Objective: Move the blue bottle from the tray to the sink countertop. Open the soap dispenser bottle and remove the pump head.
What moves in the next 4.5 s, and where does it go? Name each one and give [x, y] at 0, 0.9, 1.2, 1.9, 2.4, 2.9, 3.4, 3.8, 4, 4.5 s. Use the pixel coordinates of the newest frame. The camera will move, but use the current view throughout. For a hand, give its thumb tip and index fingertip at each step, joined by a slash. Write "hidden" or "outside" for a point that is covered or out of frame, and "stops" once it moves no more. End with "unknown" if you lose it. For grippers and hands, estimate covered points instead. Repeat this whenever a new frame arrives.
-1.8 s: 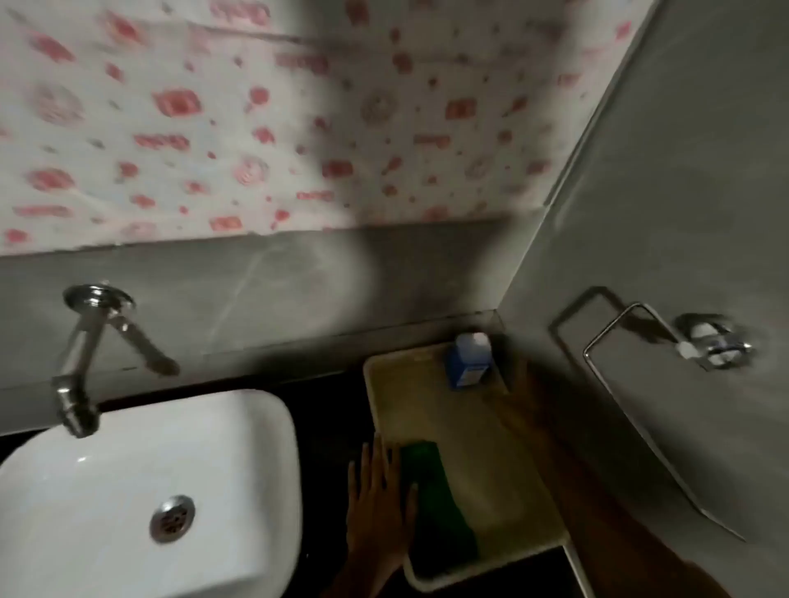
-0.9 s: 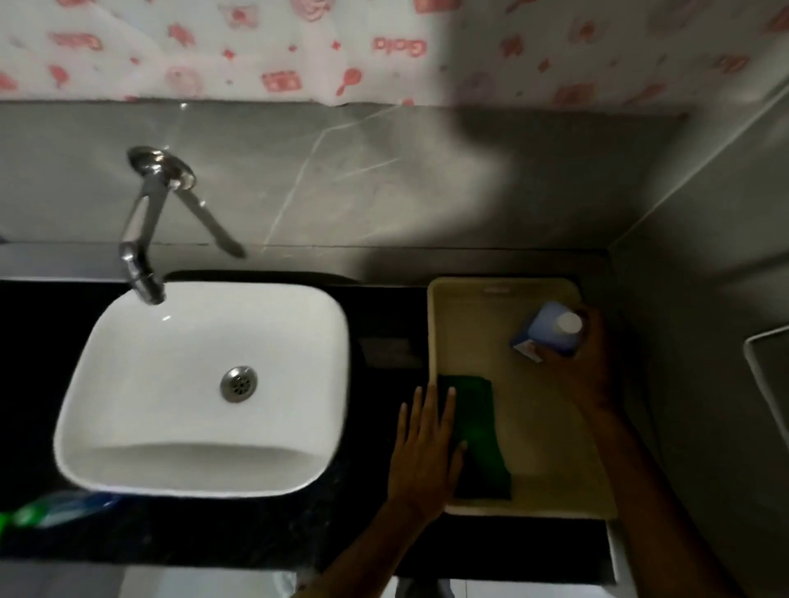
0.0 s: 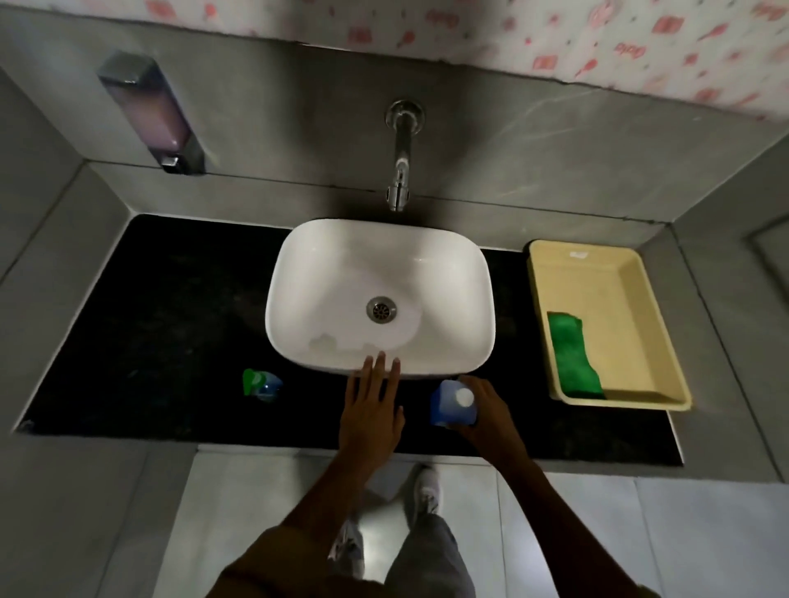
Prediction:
clear soap dispenser bottle: [268, 386] [265, 387] [302, 408] [348, 415] stops
green pump head with tube: [253, 381] [257, 382] [292, 405] [350, 410] [343, 410] [337, 389] [261, 390] [281, 381] [283, 382] [291, 390]
left hand: [402, 410]/[392, 361] [240, 406]/[230, 376] [283, 414]/[294, 387] [337, 424]/[346, 397] [352, 420]/[331, 404] [343, 399]/[333, 382] [269, 399]/[262, 389] [283, 388]/[272, 383] [286, 390]/[266, 382] [414, 406]/[413, 387]
right hand: [445, 427]/[462, 386] [250, 404]/[269, 367] [289, 418]/[293, 400] [338, 425]/[346, 405] [339, 426]/[343, 403] [336, 426]/[343, 403] [343, 426]/[348, 392] [347, 426]/[360, 385] [351, 435]/[368, 391] [450, 448]/[481, 401]

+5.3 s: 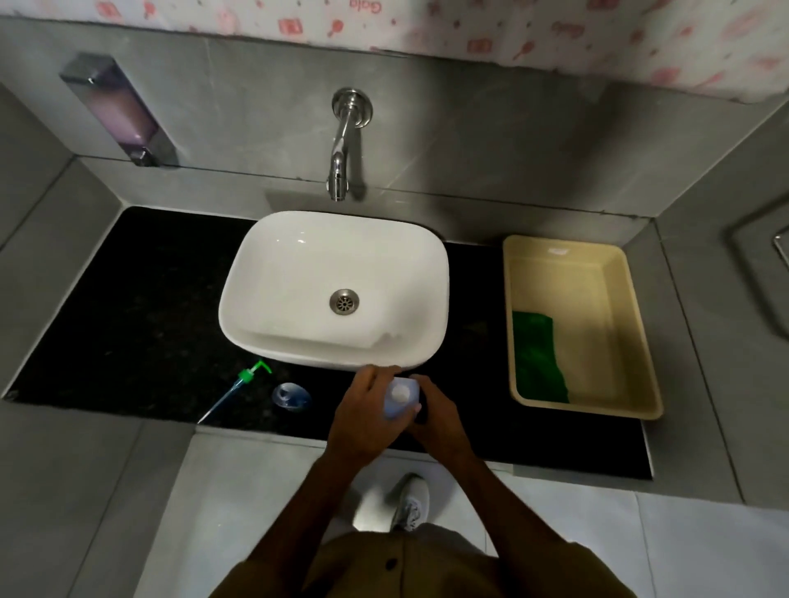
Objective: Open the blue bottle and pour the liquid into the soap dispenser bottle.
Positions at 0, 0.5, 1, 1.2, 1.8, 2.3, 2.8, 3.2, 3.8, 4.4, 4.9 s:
square bottle of blue liquid: [402, 399] [405, 400] [407, 401] [404, 400] [398, 400] [398, 400] [400, 404] [413, 326] [418, 54] [435, 26] [434, 7]
small white bottle cap: [401, 393] [401, 395] [403, 393] [389, 386] [357, 406] [348, 407] stops
clear soap dispenser bottle: [291, 396] [291, 396] [291, 396] [291, 396] [291, 396] [291, 396] [291, 398] [287, 321] [289, 133] [298, 133] [301, 136]
left hand: [415, 406]/[398, 375] [397, 413]/[400, 378] [406, 398]/[400, 378] [393, 391]/[390, 376] [350, 400]/[347, 396] [292, 447]/[270, 421] [301, 413]/[296, 388] [295, 335]/[282, 294] [279, 125]/[288, 88] [293, 120]/[296, 62] [300, 128]/[300, 67]
right hand: [406, 418]/[412, 397] [402, 412]/[409, 401] [396, 416]/[390, 394] [394, 419]/[399, 390] [384, 429]/[428, 387] [369, 418]/[412, 386] [373, 421]/[411, 392] [372, 357]/[418, 317] [375, 139]/outside [409, 123]/outside [417, 107]/outside

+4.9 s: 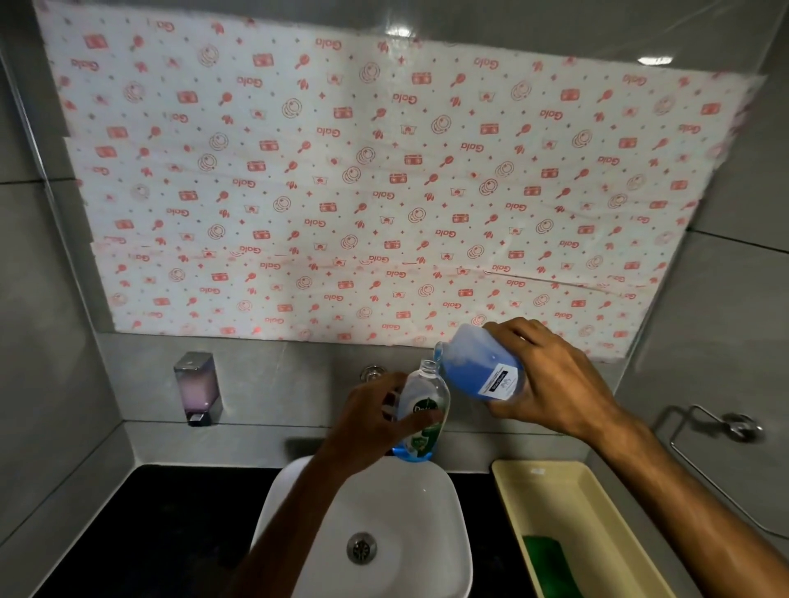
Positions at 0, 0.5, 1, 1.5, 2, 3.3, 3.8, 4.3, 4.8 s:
square bottle of blue liquid: [480, 365] [482, 364] [484, 365] [491, 368] [492, 370] [501, 375] [489, 429] outside outside
clear soap dispenser bottle: [420, 413] [423, 415] [426, 417] [431, 420] [432, 423] [441, 429] [425, 463] outside outside
left hand: [432, 412]/[421, 384] [436, 413]/[426, 384] [439, 416]/[428, 389] [443, 418]/[434, 392] [444, 421]/[433, 393] [456, 426]/[444, 399] [435, 472]/[421, 443] outside outside
right hand: [482, 401]/[489, 326] [484, 399]/[490, 324] [488, 404]/[493, 326] [495, 410]/[501, 329] [499, 413]/[503, 332] [504, 415]/[508, 331] [479, 475]/[502, 398] outside outside

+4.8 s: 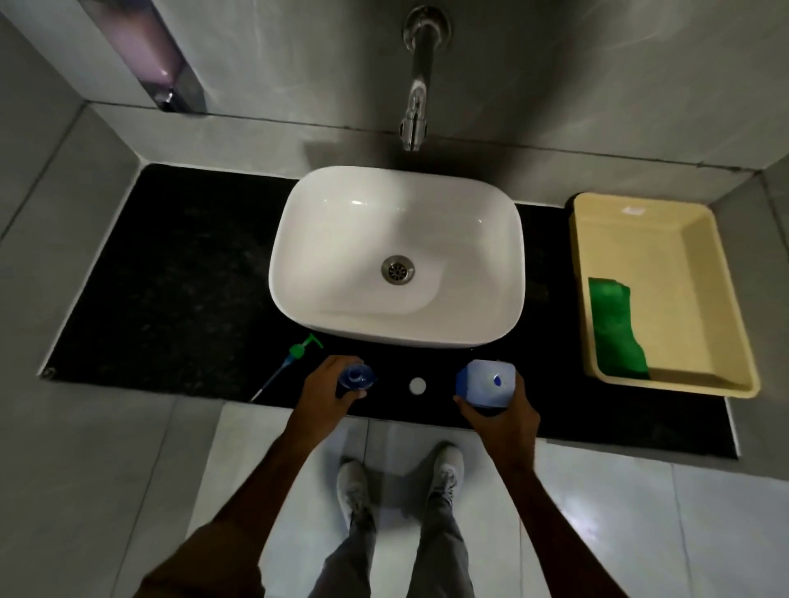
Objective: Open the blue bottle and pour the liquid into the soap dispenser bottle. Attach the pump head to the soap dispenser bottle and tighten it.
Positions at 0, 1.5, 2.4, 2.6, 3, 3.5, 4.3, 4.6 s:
green pump head with tube: [298, 350] [269, 342] [344, 370] [350, 368] [356, 372] [346, 374] [353, 367] [355, 373]
left hand: [363, 398]/[362, 367] [285, 352]/[276, 334] [366, 386]/[356, 352] [351, 384]/[359, 355] [349, 385]/[357, 358] [360, 385]/[347, 356] [355, 381]/[350, 362] [360, 385]/[355, 361]
right hand: [457, 403]/[502, 369] [346, 393]/[350, 365] [356, 386]/[360, 364] stops

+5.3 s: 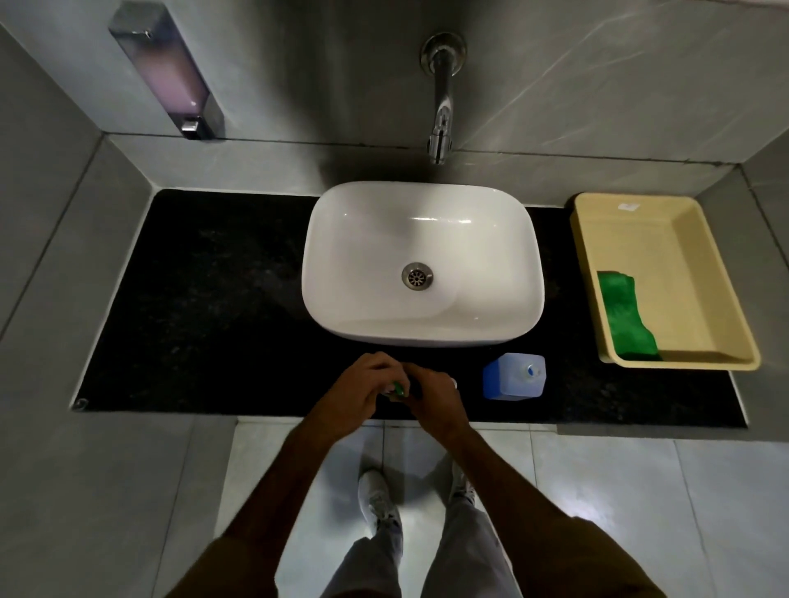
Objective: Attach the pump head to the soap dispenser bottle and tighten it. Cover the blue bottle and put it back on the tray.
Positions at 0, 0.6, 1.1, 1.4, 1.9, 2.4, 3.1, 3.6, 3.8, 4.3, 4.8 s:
small white bottle cap: [452, 383] [452, 383] [452, 383] [452, 383] [452, 383] [452, 383] [527, 374] [531, 371] stops
clear soap dispenser bottle: [398, 390] [400, 390] [317, 369] [302, 363] stops
green pump head with tube: [398, 388] [395, 387] [307, 363] [291, 357] stops
left hand: [387, 384]/[407, 385] [379, 393]/[408, 369] [294, 390]/[295, 355] [283, 389]/[280, 350] [289, 395]/[272, 352] [451, 403]/[443, 367] [543, 379]/[536, 355] [549, 394]/[544, 355] [536, 390]/[541, 360] [549, 390]/[544, 352] [547, 373]/[531, 358]
right hand: [392, 392]/[391, 372] [394, 396]/[392, 374] [318, 377]/[317, 351] [307, 370]/[305, 342] [310, 378]/[315, 341] [499, 454]/[520, 426] [526, 398]/[533, 360] [535, 388]/[532, 357] [534, 386]/[543, 348] [531, 390]/[533, 358] [528, 393]/[531, 361]

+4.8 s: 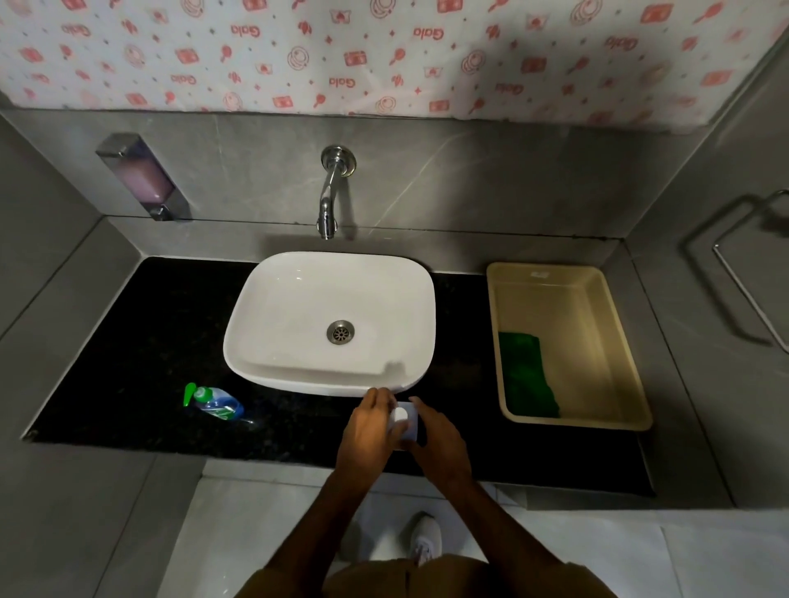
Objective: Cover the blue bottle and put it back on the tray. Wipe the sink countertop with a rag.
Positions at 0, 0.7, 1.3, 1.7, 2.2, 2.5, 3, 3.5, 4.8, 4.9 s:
square bottle of blue liquid: [406, 422] [403, 423] [393, 428] [522, 361] [578, 287] stops
small white bottle cap: [399, 415] [399, 416] [399, 423] [543, 355] [596, 269] [596, 263] stops
green rag: [526, 376] [526, 376] [526, 376] [526, 376] [526, 376] [526, 376] [526, 376] [534, 350] [446, 425] [447, 426]
left hand: [407, 418]/[397, 403] [399, 423]/[398, 410] [380, 410]/[380, 397] [469, 373]/[466, 347] [516, 374]/[495, 350] [514, 382]/[493, 357] [501, 387]/[500, 349] [482, 400]/[474, 375] [315, 479]/[307, 456] [315, 481]/[307, 457]
right hand: [395, 437]/[406, 408] [396, 433]/[406, 406] [367, 436]/[416, 403] [500, 372]/[545, 337] [568, 291]/[596, 267] [569, 291]/[602, 268] [511, 379]/[518, 350] [538, 350]/[545, 338] [412, 501]/[428, 459] [430, 496]/[433, 457]

